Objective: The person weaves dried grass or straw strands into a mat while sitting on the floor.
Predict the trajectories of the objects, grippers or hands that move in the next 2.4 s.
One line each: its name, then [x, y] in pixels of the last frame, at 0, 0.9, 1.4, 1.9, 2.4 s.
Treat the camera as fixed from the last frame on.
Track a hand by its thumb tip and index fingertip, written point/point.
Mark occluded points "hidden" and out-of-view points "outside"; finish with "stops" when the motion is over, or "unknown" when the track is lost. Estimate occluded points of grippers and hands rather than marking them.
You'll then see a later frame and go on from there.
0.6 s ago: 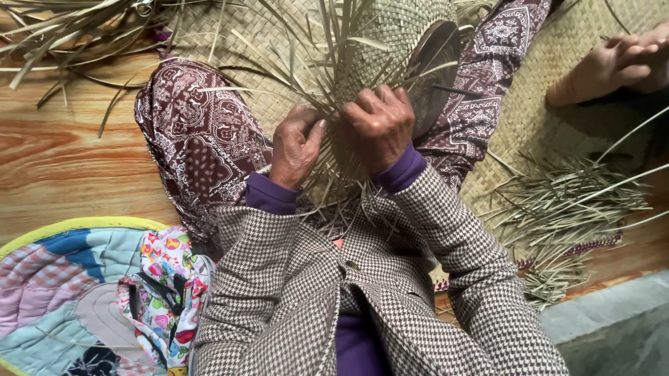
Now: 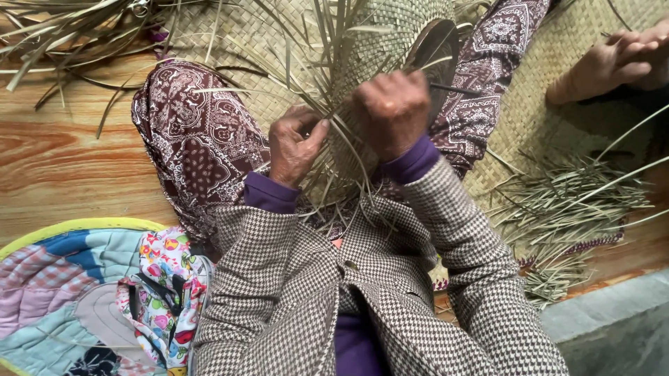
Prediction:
right hand: [351, 81]/[367, 98] [327, 129]/[333, 131] [338, 146]/[338, 147] [345, 139]/[360, 137] [355, 135]/[356, 133]

